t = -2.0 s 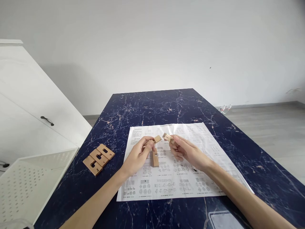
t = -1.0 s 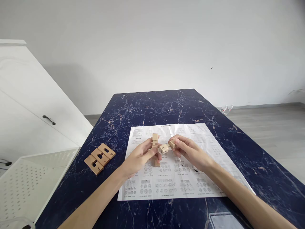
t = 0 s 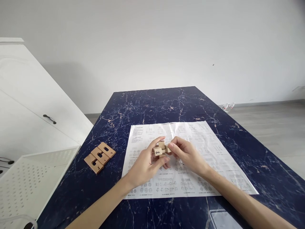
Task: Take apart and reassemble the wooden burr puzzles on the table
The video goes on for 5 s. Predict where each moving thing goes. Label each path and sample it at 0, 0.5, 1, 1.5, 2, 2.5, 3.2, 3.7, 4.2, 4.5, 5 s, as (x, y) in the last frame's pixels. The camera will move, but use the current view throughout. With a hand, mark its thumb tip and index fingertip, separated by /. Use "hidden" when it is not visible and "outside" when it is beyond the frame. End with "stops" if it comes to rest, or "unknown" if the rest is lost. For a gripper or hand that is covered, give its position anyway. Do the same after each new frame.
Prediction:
wooden burr piece marked 3: (162, 150) (162, 150) (161, 149) (161, 151) (161, 150) (162, 150) (163, 150) (160, 147) (160, 150) (170, 149) (170, 160)
left hand: (171, 158)/(166, 138) (173, 161)/(165, 140) (172, 157)/(164, 137) (170, 157)/(172, 152) (169, 157)/(172, 149) (170, 158)/(168, 140) (167, 153)/(168, 142) (161, 145)/(167, 149) (167, 155)/(166, 138) (169, 157)/(172, 142) (162, 155)/(169, 152)
right hand: (169, 143)/(174, 153) (169, 143)/(176, 153) (168, 144)/(172, 151) (168, 148)/(170, 152) (167, 148)/(170, 152) (168, 145)/(171, 153) (169, 143)/(177, 154) (167, 148)/(168, 152) (169, 148)/(170, 154) (173, 143)/(172, 158) (174, 152)/(176, 163)

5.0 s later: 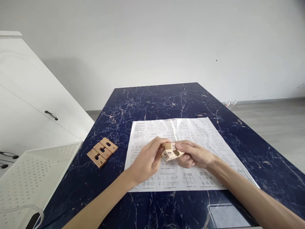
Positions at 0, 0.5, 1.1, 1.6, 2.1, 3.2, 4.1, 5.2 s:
wooden burr piece marked 3: (172, 154) (173, 136) (176, 133) (172, 139) (165, 149) (164, 147) (163, 146) (154, 133)
wooden burr piece marked 2: (166, 146) (151, 137) (149, 136) (149, 136) (149, 136) (149, 136) (149, 136) (167, 146)
wooden burr piece marked 1: (165, 160) (165, 160) (162, 142) (163, 152) (166, 157) (170, 156) (171, 155) (155, 139)
left hand: (164, 149)/(171, 146) (150, 139)/(151, 130) (162, 143)/(164, 142) (162, 138)/(161, 150) (164, 142)/(171, 140) (171, 149)/(173, 141) (170, 147)/(168, 148) (154, 131)/(157, 137)
right hand: (176, 147)/(179, 157) (179, 134)/(184, 146) (180, 130)/(184, 142) (178, 135)/(181, 146) (171, 143)/(174, 150) (170, 141)/(180, 153) (170, 142)/(179, 155) (165, 149)/(161, 143)

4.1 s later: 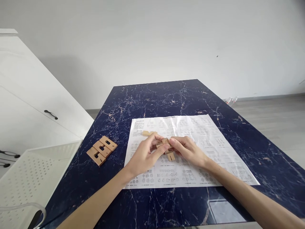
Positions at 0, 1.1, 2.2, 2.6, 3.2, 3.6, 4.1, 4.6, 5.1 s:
wooden burr piece marked 3: (162, 144) (153, 131) (154, 131) (158, 135) (158, 138) (159, 140) (159, 139) (158, 141) (155, 139)
wooden burr piece marked 2: (148, 134) (166, 143) (166, 136) (165, 139) (163, 140) (163, 143) (161, 143) stops
wooden burr piece marked 1: (169, 152) (154, 136) (156, 136) (160, 140) (161, 144) (162, 146) (162, 146) (161, 148) (159, 146)
left hand: (169, 145)/(167, 145) (152, 128)/(156, 135) (165, 143)/(155, 126) (164, 147)/(161, 129) (166, 150)/(161, 132) (167, 152)/(163, 134) (164, 151)/(162, 135) (166, 156)/(162, 135) (166, 155)/(161, 135)
right hand: (169, 139)/(178, 153) (164, 147)/(161, 141) (169, 139)/(166, 133) (171, 142)/(165, 138) (169, 142)/(163, 138) (170, 144)/(164, 140) (169, 145)/(164, 141) stops

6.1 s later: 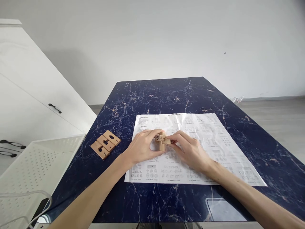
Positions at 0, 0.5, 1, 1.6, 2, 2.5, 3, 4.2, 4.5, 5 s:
wooden burr piece marked 3: (159, 137) (159, 134) (161, 136) (161, 138) (162, 137) (160, 139) (160, 138) (159, 138) (161, 138) (158, 129)
wooden burr piece marked 2: (166, 141) (166, 138) (165, 141) (165, 143) (168, 141) (170, 142) (170, 141) (166, 144) (167, 143) (168, 134)
wooden burr piece marked 1: (162, 144) (163, 141) (164, 145) (163, 148) (165, 146) (164, 146) (165, 145) (163, 147) (164, 147) (161, 137)
left hand: (166, 152)/(166, 133) (168, 151)/(166, 129) (171, 156)/(166, 134) (170, 160)/(166, 137) (168, 148)/(170, 133) (168, 147)/(169, 150) (168, 145)/(172, 148) (171, 160)/(169, 136) (173, 162)/(173, 138) (169, 155)/(168, 125)
right hand: (173, 143)/(167, 140) (172, 141)/(168, 138) (172, 143)/(169, 139) (172, 146)/(169, 141) (174, 144)/(171, 139) (176, 145)/(172, 140) (176, 143)/(173, 138) (173, 147)/(169, 141) stops

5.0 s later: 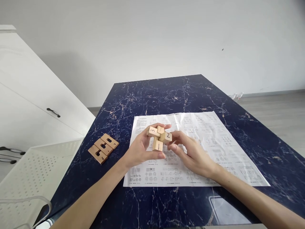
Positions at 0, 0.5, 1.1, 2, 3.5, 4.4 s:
wooden burr piece marked 3: (155, 132) (162, 139) (163, 141) (166, 144) (198, 114) (198, 114)
wooden burr piece marked 2: (165, 137) (172, 145) (173, 146) (167, 151) (199, 115) (199, 115)
wooden burr piece marked 1: (159, 141) (165, 149) (166, 150) (167, 152) (198, 116) (198, 115)
left hand: (167, 159)/(166, 127) (170, 171)/(176, 135) (175, 165)/(171, 133) (177, 168)/(174, 137) (162, 144)/(163, 128) (132, 145)/(124, 131)
right hand: (170, 145)/(168, 142) (170, 152)/(170, 144) (177, 151)/(158, 146) (173, 149)/(171, 144) (201, 114)/(204, 123) (180, 130)/(184, 135)

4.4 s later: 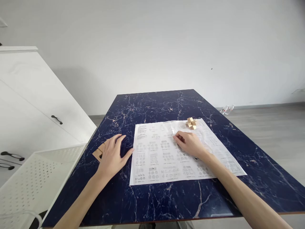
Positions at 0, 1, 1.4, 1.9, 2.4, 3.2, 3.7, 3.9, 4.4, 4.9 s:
flat wooden plate with oval slot: hidden (111, 142) (138, 132) (151, 130) (155, 133) (159, 140) (162, 139) (163, 136) (167, 129) (166, 130)
flat wooden plate with notched slot: (102, 148) (106, 148) (143, 140) (157, 145) (155, 140) stops
flat wooden plate with notched slot: (98, 155) (102, 151) (140, 144) (148, 151) (149, 151) (149, 151) (148, 149) (145, 141) (158, 137) (161, 138)
left hand: (133, 149)/(127, 136) (116, 144)/(105, 138) (148, 140)/(139, 135) (147, 136)/(147, 128) (149, 136)/(153, 128) (149, 139)/(149, 139) (151, 141)/(145, 143) (143, 130)/(144, 143) (153, 137)/(156, 135) (157, 139)/(162, 146)
right hand: (175, 137)/(178, 142) (175, 137)/(178, 142) (175, 137)/(178, 142) (175, 137)/(177, 141) (168, 146)/(171, 150) (167, 143)/(166, 140) (167, 143)/(172, 147) (169, 139)/(175, 147) (172, 134)/(172, 142) (171, 136)/(175, 144)

